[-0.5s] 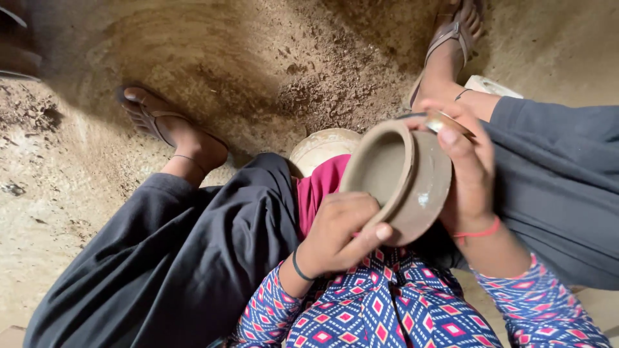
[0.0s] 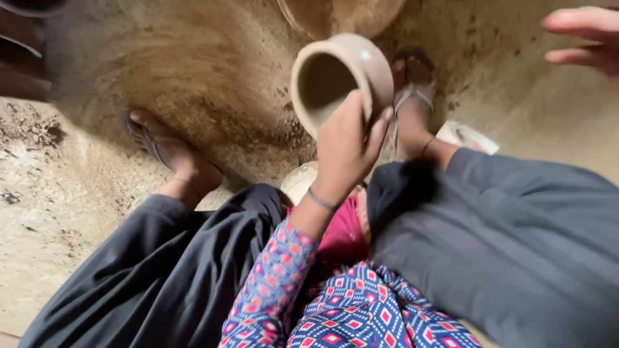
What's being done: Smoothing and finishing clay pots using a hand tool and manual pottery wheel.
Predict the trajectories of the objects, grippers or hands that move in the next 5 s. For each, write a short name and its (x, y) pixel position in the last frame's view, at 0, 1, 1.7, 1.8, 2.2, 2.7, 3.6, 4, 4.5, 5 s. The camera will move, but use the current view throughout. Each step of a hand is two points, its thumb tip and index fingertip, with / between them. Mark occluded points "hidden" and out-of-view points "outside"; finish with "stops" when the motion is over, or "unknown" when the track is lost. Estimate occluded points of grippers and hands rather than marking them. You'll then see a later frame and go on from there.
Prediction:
small grey clay pot: (341, 88) outside outside outside outside (381, 9) outside outside outside (375, 21)
metal ring scraping tool: (430, 118) outside outside outside outside outside outside outside outside hidden
left hand: (386, 116)/(374, 105) (414, 7)/outside (398, 23)/(401, 1) (384, 7)/outside (418, 6)/outside (416, 33)/(416, 25) (401, 1)/outside (415, 21)/outside (396, 9)/outside (410, 54)/(406, 50)
right hand: (592, 23)/(553, 6) outside outside outside outside outside outside outside outside outside/(300, 7)

